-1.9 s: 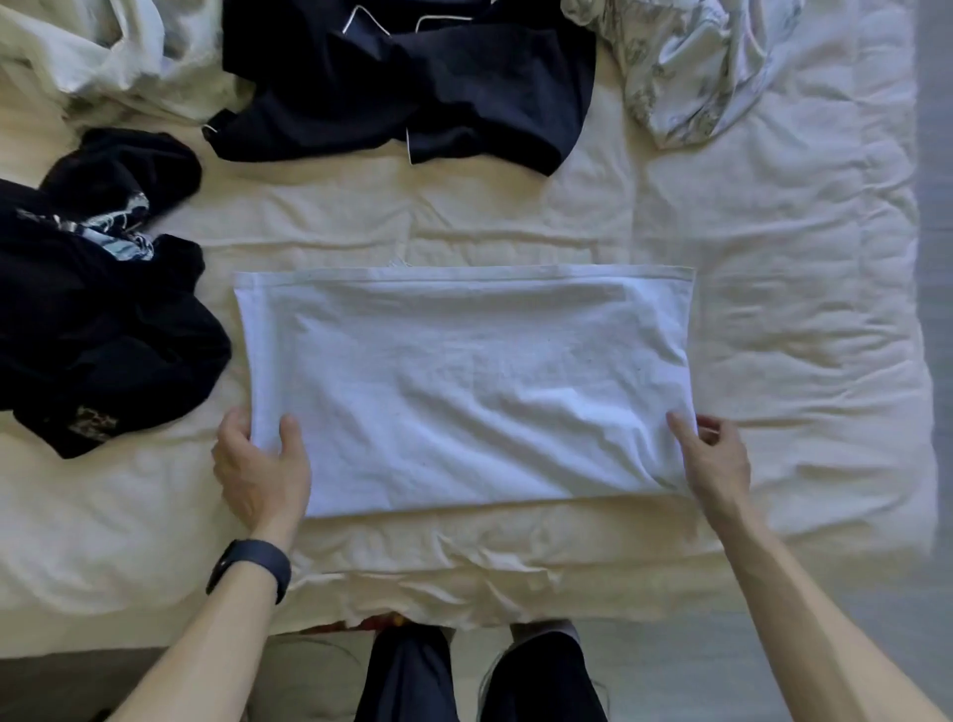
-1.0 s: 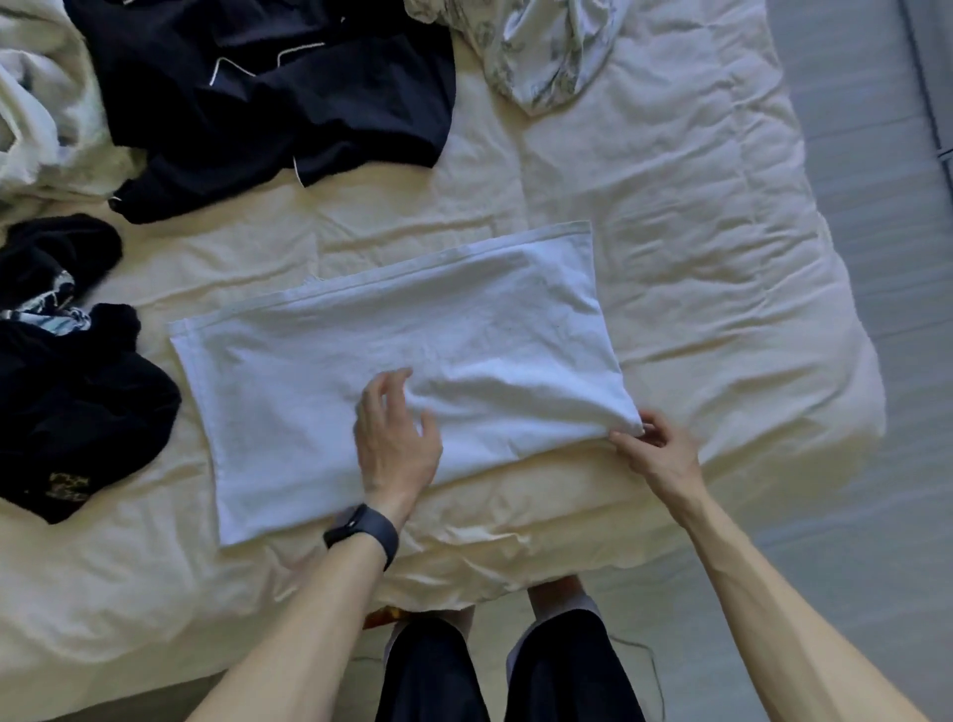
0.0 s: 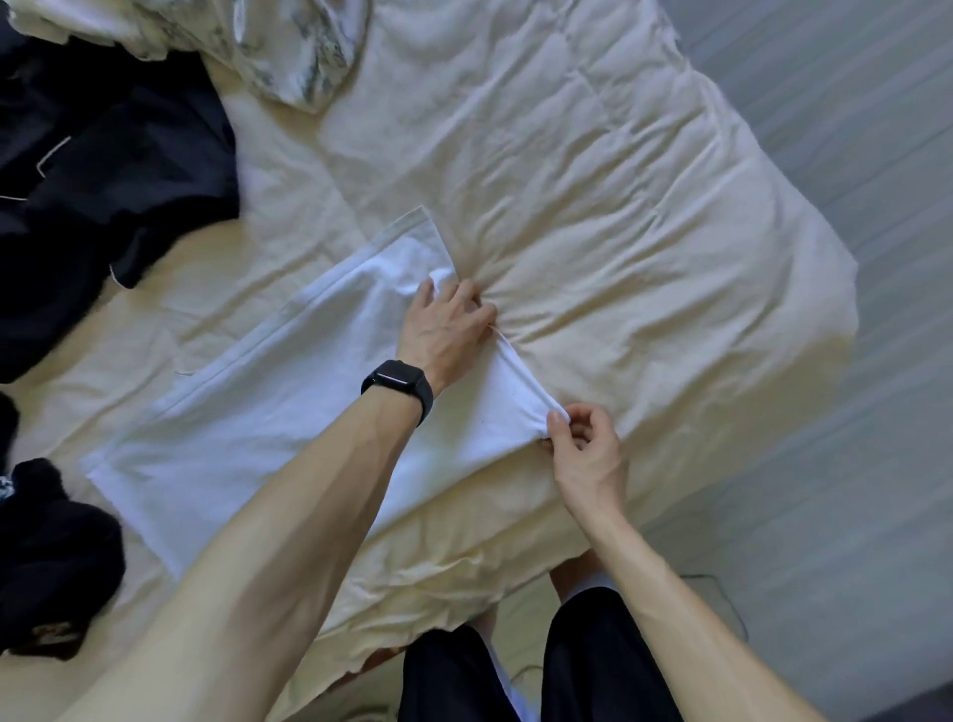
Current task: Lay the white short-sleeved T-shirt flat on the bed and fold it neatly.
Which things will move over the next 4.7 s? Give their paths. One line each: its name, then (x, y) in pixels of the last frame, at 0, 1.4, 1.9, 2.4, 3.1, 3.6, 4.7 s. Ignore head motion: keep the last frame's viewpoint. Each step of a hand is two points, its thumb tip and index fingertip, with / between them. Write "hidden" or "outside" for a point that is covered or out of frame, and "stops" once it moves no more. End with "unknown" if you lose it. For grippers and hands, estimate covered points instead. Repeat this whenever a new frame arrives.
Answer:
white T-shirt: (335, 395) (314, 436) (314, 436) (314, 436) (314, 436) (301, 441) (237, 501)
left hand: (484, 322)/(487, 312) (303, 514)/(270, 482) (170, 452)/(135, 425) (256, 569)/(228, 542) (514, 455)/(504, 401) (406, 440)/(408, 440) (192, 633)/(213, 629)
right hand: (554, 413)/(559, 421) (406, 366)/(400, 311) (335, 324)/(342, 268) (420, 438)/(427, 371) (478, 313)/(495, 280) (399, 287)/(418, 286) (129, 476)/(125, 444)

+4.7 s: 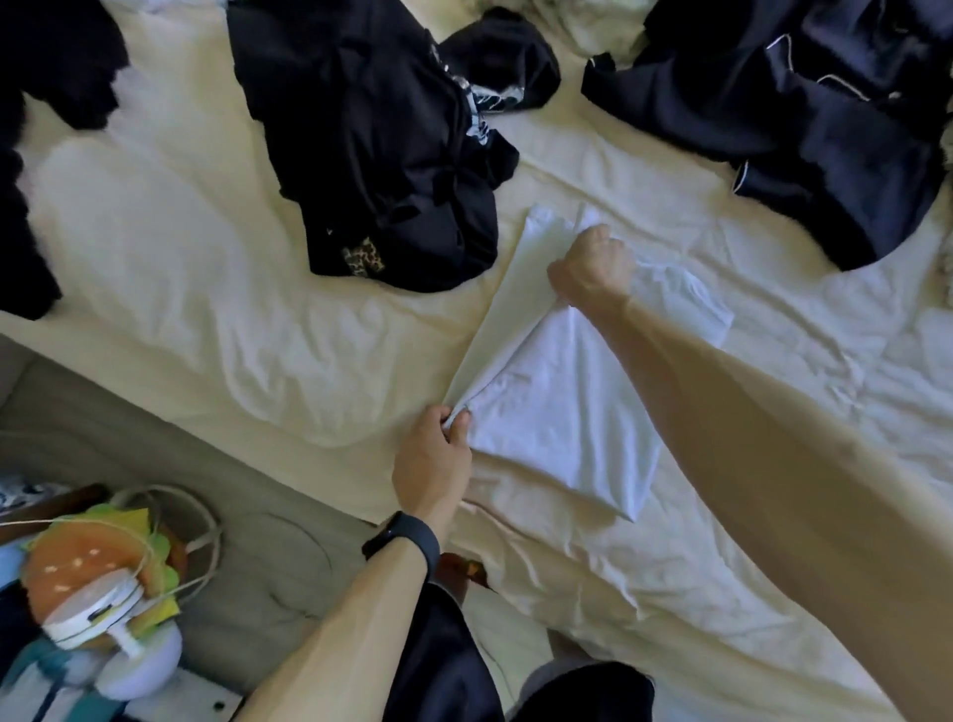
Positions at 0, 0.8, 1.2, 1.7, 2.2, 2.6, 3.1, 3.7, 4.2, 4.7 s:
left hand: (459, 409)/(452, 417) (475, 397)/(458, 381) (511, 317)/(492, 313) (496, 306)/(488, 313) (497, 310)/(476, 299) (557, 337)/(572, 291) (720, 343)/(715, 307) (724, 346)/(742, 296) (566, 477)/(566, 399) (610, 289)/(621, 241)
right hand: (577, 272)/(593, 248) (591, 280)/(588, 279) (517, 240)/(542, 263) (529, 239)/(528, 248) (556, 242)/(547, 233) (601, 389)/(642, 358) (620, 472)/(611, 485) (650, 482)/(658, 480) (630, 338)/(659, 298) (584, 458)/(618, 416)

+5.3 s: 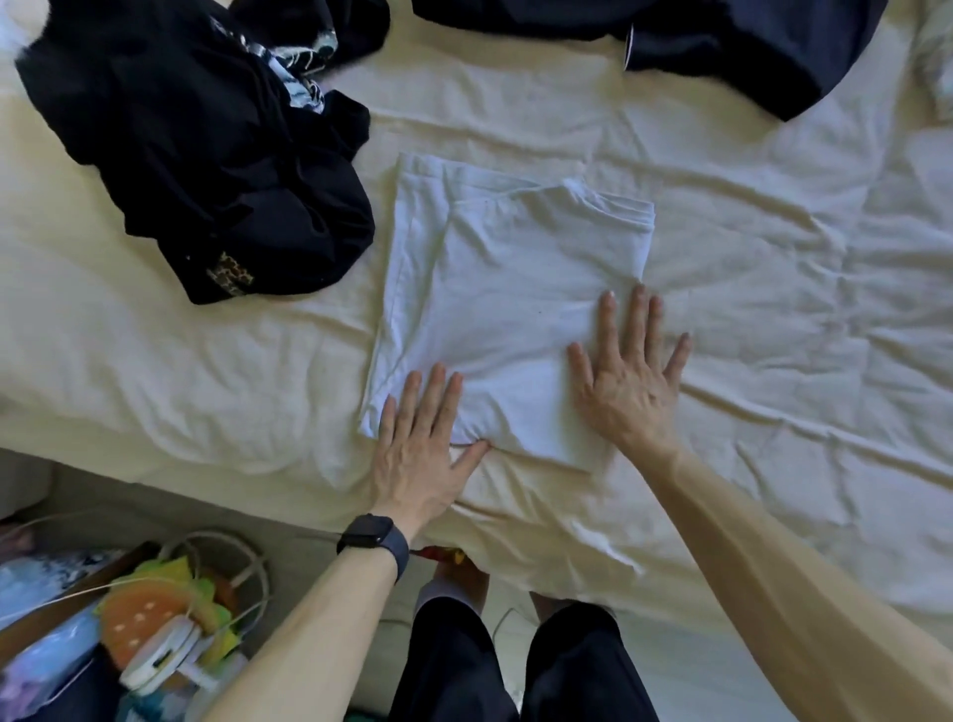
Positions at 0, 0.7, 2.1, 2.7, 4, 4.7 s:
white T-shirt: (509, 313) (506, 316) (481, 531) (495, 469) (494, 421) (494, 421)
left hand: (482, 440)/(447, 377) (376, 420)/(377, 428) (328, 645)/(306, 604) (375, 436)/(366, 433) (512, 442)/(524, 389) (470, 405)/(471, 348)
right hand: (577, 347)/(615, 298) (603, 426)/(611, 459) (572, 687)/(590, 676) (638, 492)/(635, 504) (527, 426)/(543, 382) (571, 463)/(621, 443)

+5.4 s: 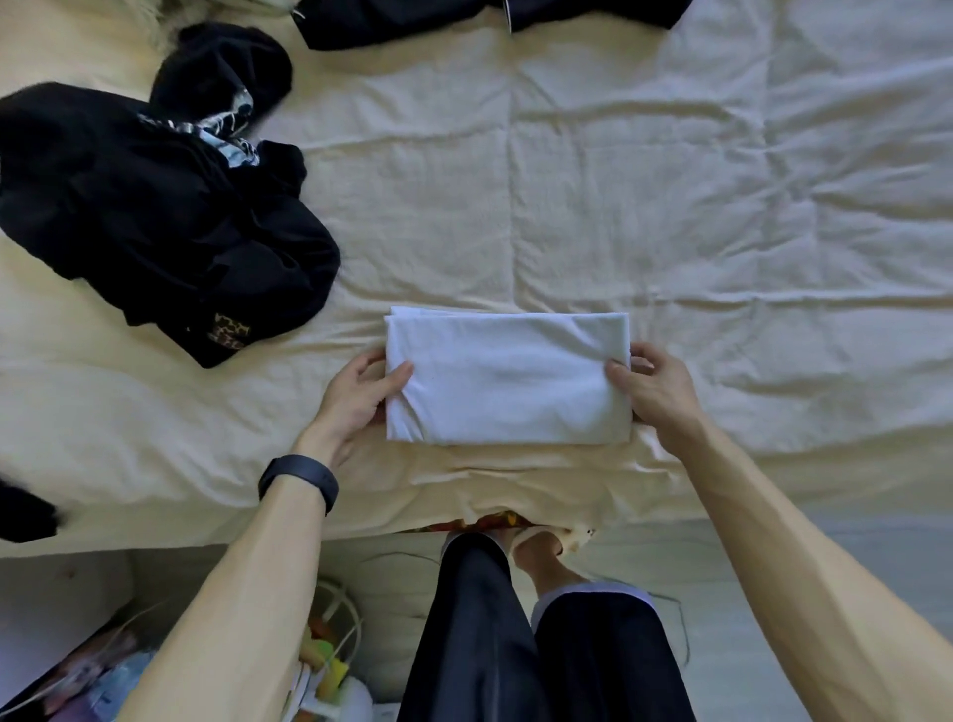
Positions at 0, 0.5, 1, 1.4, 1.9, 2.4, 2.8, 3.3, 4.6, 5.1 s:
white T-shirt: (508, 377) (512, 377) outside outside outside outside outside outside outside outside
left hand: (414, 364)/(398, 350) (418, 335)/(404, 329) (869, 355)/(796, 341) outside outside outside outside outside outside/(950, 283) outside
right hand: (608, 369)/(607, 358) (620, 366)/(625, 352) outside outside unknown

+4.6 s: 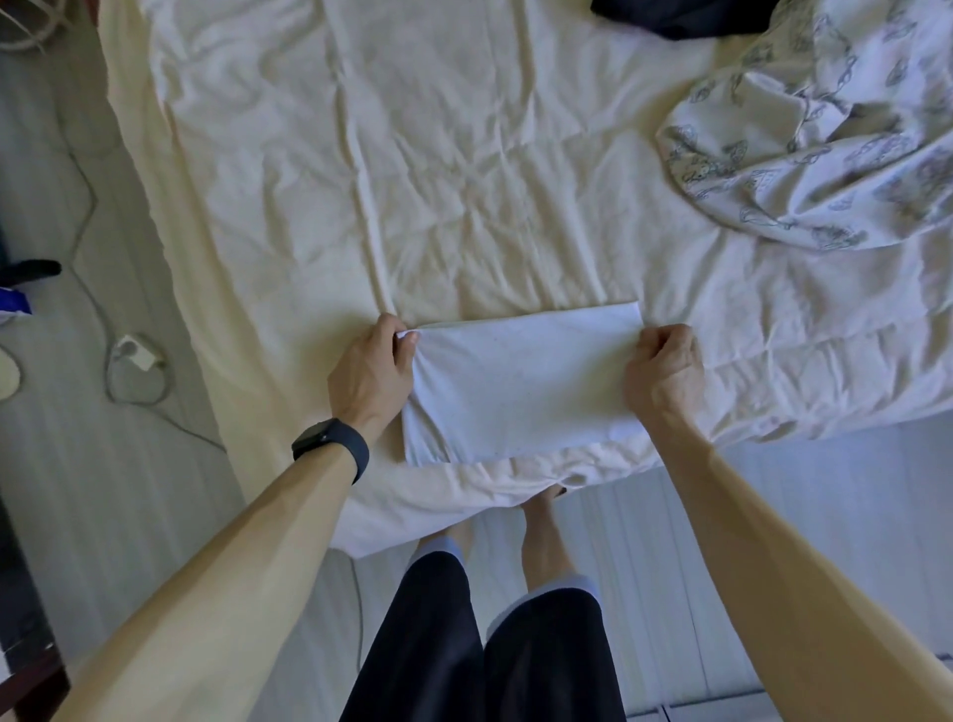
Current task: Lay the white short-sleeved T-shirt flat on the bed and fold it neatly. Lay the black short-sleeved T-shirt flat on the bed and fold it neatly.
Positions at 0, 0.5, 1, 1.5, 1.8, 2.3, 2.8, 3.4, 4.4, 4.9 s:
left hand: (410, 331)/(399, 336) (502, 414)/(495, 355) (434, 439)/(425, 464) (438, 462)/(440, 473) (475, 452)/(423, 411) (452, 442)/(425, 368) (369, 581)/(365, 472) unknown
right hand: (660, 334)/(657, 343) (552, 376)/(575, 326) (637, 425)/(631, 442) (637, 406)/(634, 430) (626, 398)/(665, 375) (576, 387)/(606, 342) outside/(627, 675) unknown

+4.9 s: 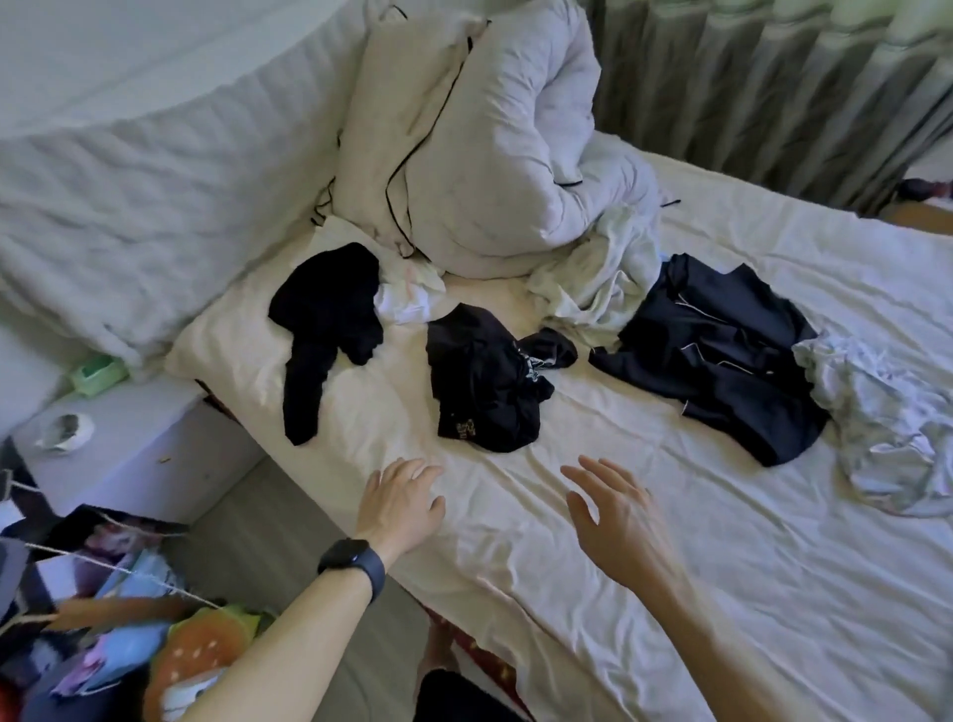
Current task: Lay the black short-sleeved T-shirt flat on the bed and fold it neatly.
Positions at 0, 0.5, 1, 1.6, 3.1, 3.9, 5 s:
black T-shirt with leopard-print lettering: (494, 402) (494, 402) (474, 373) (606, 319) (876, 382) (674, 423) (599, 563)
left hand: (441, 493)/(442, 462) (413, 445)/(420, 416) (410, 434)/(412, 414) (688, 203)/(705, 171) outside (619, 209)/(603, 223) (554, 474)/(532, 440)
right hand: (571, 493)/(562, 467) (476, 421)/(501, 395) (513, 364)/(506, 358) (716, 163)/(715, 159) outside (938, 462)/(948, 509) (674, 497)/(691, 579)

